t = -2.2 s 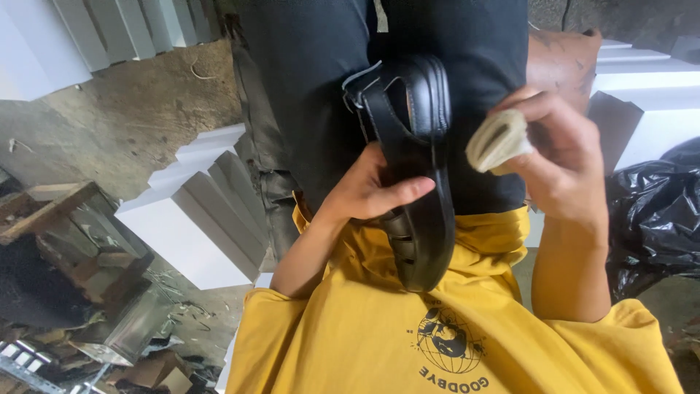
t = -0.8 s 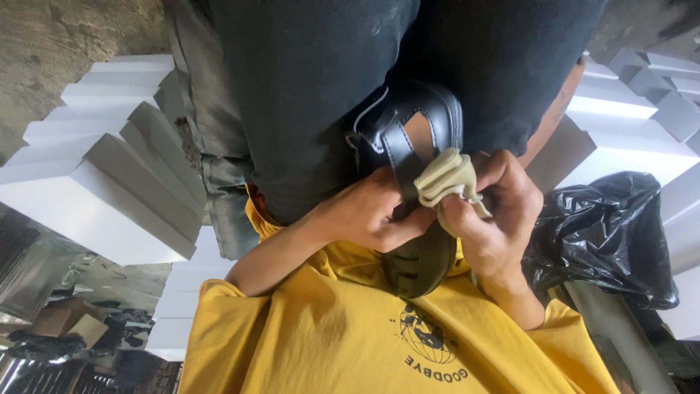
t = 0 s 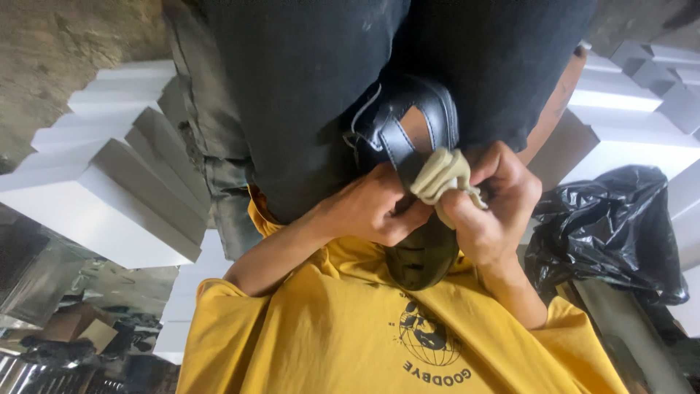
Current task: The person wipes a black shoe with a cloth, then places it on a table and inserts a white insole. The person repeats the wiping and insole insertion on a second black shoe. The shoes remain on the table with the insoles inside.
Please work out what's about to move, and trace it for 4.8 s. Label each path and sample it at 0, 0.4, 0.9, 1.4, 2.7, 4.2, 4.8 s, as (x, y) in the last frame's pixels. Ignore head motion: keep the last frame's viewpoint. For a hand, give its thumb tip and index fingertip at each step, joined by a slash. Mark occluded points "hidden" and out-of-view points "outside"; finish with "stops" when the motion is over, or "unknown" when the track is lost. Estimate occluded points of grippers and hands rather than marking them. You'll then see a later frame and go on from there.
black leather shoe: (413, 177) (416, 177) (411, 168) (415, 191) (414, 191) (384, 243) (384, 249)
folded beige cloth: (444, 181) (450, 179) (446, 170) (546, 167) (502, 142) (457, 242) (452, 241)
left hand: (438, 202)/(418, 208) (449, 197)/(428, 206) (437, 193)/(415, 203) (422, 223)/(418, 216) (438, 222)/(443, 221) (417, 277)/(423, 274) (422, 281)/(431, 271)
right hand: (444, 182)/(458, 185) (447, 184)/(461, 188) (450, 175)/(467, 179) (547, 181)/(534, 166) (505, 165)/(526, 163) (437, 278)/(452, 290) (433, 272)/(455, 289)

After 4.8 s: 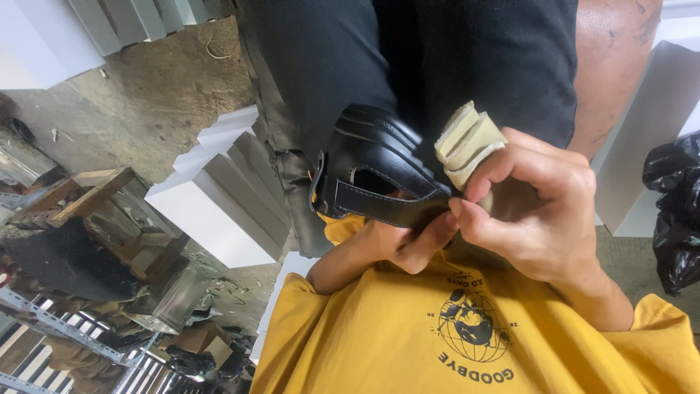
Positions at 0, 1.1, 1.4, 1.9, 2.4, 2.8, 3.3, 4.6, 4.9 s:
black leather shoe: (411, 188) (414, 186) (425, 188) (420, 186) (427, 168) (412, 105) (421, 111) (457, 133) (458, 132)
folded beige cloth: (470, 148) (472, 145) (500, 124) (483, 114) (512, 100) (417, 114) (426, 85) (474, 125) (477, 108)
left hand: (456, 220)/(470, 214) (453, 215)/(469, 200) (455, 215)/(467, 201) (441, 212)/(423, 158) (434, 175)/(402, 199) (447, 144)/(454, 116) (446, 127)/(456, 126) (465, 156)/(452, 164) (470, 144)/(466, 152)
right hand: (454, 190)/(482, 206) (460, 193)/(478, 204) (477, 176)/(499, 187) (472, 156)/(464, 161) (491, 140)/(493, 150) (444, 107)/(444, 104) (443, 104)/(453, 96) (495, 135)/(515, 113) (501, 104)/(525, 96)

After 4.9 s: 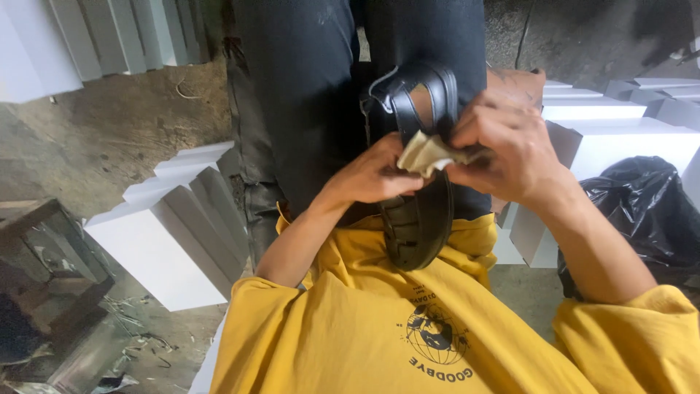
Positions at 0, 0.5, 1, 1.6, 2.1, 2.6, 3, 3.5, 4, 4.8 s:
black leather shoe: (416, 173) (401, 174) (394, 176) (393, 168) (390, 154) (406, 169) (399, 158) (394, 159) (396, 162) (402, 188)
folded beige cloth: (429, 155) (489, 110) (416, 156) (415, 151) (417, 154) (460, 141) (436, 149) (419, 142) (422, 145) (510, 149)
left hand: (424, 183)/(422, 188) (409, 183)/(415, 185) (400, 178)/(411, 169) (402, 176)/(411, 172) (404, 156)/(409, 165) (407, 190)/(409, 180) (408, 177)/(408, 187) (409, 173)/(416, 166) (407, 172)/(398, 185) (410, 214)/(400, 222)
right hand: (446, 154)/(461, 149) (483, 116)/(484, 97) (422, 163)/(432, 157) (417, 160)/(429, 159) (424, 160)/(435, 159) (472, 153)/(464, 146) (437, 162)/(443, 152) (419, 152)/(442, 151) (429, 156)/(445, 154) (509, 154)/(503, 149)

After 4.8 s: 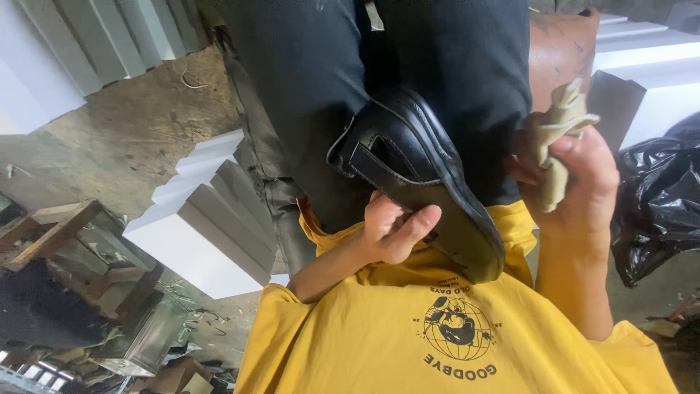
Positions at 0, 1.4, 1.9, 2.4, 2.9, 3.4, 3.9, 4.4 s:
black leather shoe: (427, 184) (433, 226) (427, 245) (428, 207) (460, 228) (454, 184) (440, 191) (444, 194)
folded beige cloth: (558, 134) (630, 226) (515, 284) (473, 239) (568, 234) (456, 296) (440, 308) (452, 299)
left hand: (437, 214)/(426, 221) (466, 286)/(459, 267) (474, 290)/(464, 282) (471, 256)/(471, 256) (470, 270)/(489, 240) (436, 257)/(462, 239) (458, 264)/(426, 276) (464, 259)/(429, 272)
right hand: (557, 140)/(548, 132) (572, 241)/(609, 238) (538, 307)/(520, 258) (493, 214)/(505, 239) (545, 226)/(556, 237) (501, 293)/(487, 297) (464, 297)/(499, 336) (480, 309)/(508, 315)

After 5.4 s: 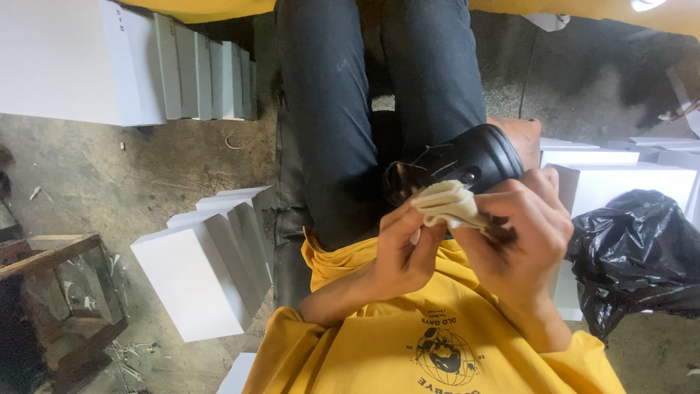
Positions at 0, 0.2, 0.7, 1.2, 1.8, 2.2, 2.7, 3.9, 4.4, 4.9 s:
black leather shoe: (457, 170) (454, 175) (467, 187) (450, 159) (424, 195) (406, 216) (397, 205) (396, 198) (425, 182) (418, 177)
folded beige cloth: (448, 206) (475, 200) (465, 214) (476, 217) (483, 227) (478, 197) (389, 284) (460, 152) (394, 213) (395, 204)
left hand: (436, 216)/(455, 199) (441, 222)/(458, 221) (458, 237)/(443, 256) (450, 233)/(478, 230) (462, 271)/(451, 242) (417, 290)/(411, 272) (396, 302)/(391, 234) (392, 279)/(390, 203) (377, 210)/(409, 215) (362, 194)/(412, 192)
right hand: (453, 204)/(473, 215) (486, 205)/(483, 223) (466, 218)/(490, 231) (492, 221)/(491, 237) (460, 234)/(477, 230) (479, 203)/(486, 199) (399, 282)/(398, 275) (467, 154)/(485, 150) (413, 212)/(422, 218) (421, 195)/(427, 209)

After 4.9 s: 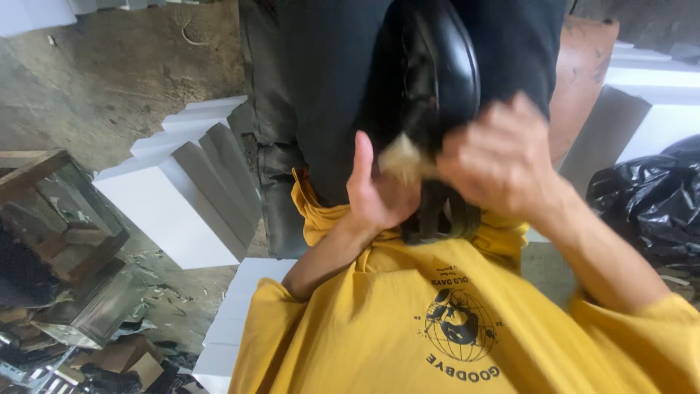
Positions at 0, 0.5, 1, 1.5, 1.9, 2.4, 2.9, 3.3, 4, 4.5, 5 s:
black leather shoe: (440, 115) (441, 121) (423, 117) (440, 117) (453, 122) (448, 134) (432, 124) stops
folded beige cloth: (407, 161) (647, 72) (422, 161) (424, 161) (581, 84) (587, 141) (454, 180) (444, 178) (476, 126) (430, 175) (434, 164)
left hand: (362, 134)/(430, 136) (357, 120)/(433, 99) (391, 153)/(413, 129) (411, 186)/(429, 163) (434, 180)/(435, 136) (450, 208)/(447, 190) (440, 195)/(443, 181) (432, 190)/(440, 174) (437, 181)/(434, 180) (432, 192)/(438, 175) (440, 182)/(444, 163)
right hand: (445, 152)/(449, 167) (659, 52)/(642, 80) (420, 175)/(446, 169) (439, 168)/(460, 187) (584, 91)/(593, 89) (591, 158)/(580, 152) (467, 184)/(487, 195) (462, 180)/(473, 195) (483, 139)/(497, 151) (453, 176)/(470, 181) (447, 173)/(463, 178)

